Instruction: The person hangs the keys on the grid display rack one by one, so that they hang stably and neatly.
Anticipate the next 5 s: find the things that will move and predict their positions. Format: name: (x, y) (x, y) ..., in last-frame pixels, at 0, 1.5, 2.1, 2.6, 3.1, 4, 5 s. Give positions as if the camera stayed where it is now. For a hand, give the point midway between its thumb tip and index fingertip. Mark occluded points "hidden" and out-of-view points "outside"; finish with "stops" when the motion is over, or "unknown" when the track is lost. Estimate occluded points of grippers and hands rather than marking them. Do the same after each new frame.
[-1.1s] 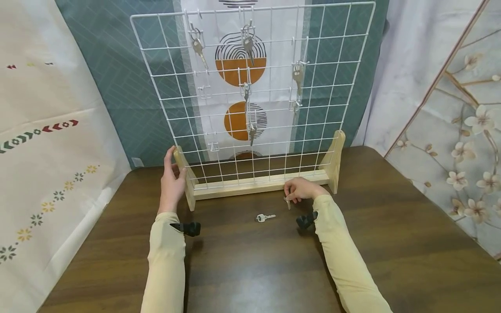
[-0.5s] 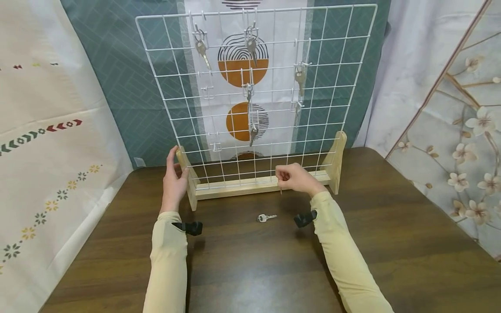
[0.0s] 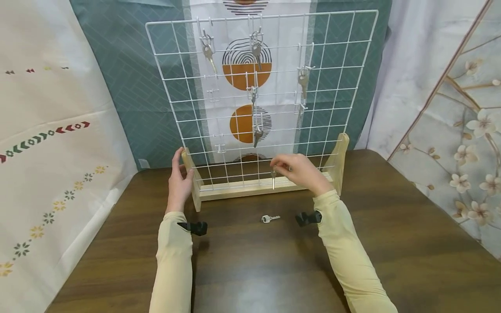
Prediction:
small metal key on a ring: (274, 180) (220, 156) stops
silver key on a ring: (269, 218) (269, 218) (269, 218) (260, 222) (254, 226) (247, 161) (214, 103)
right hand: (271, 168) (217, 150) (237, 210) (262, 221) (254, 230) (245, 160) (207, 90)

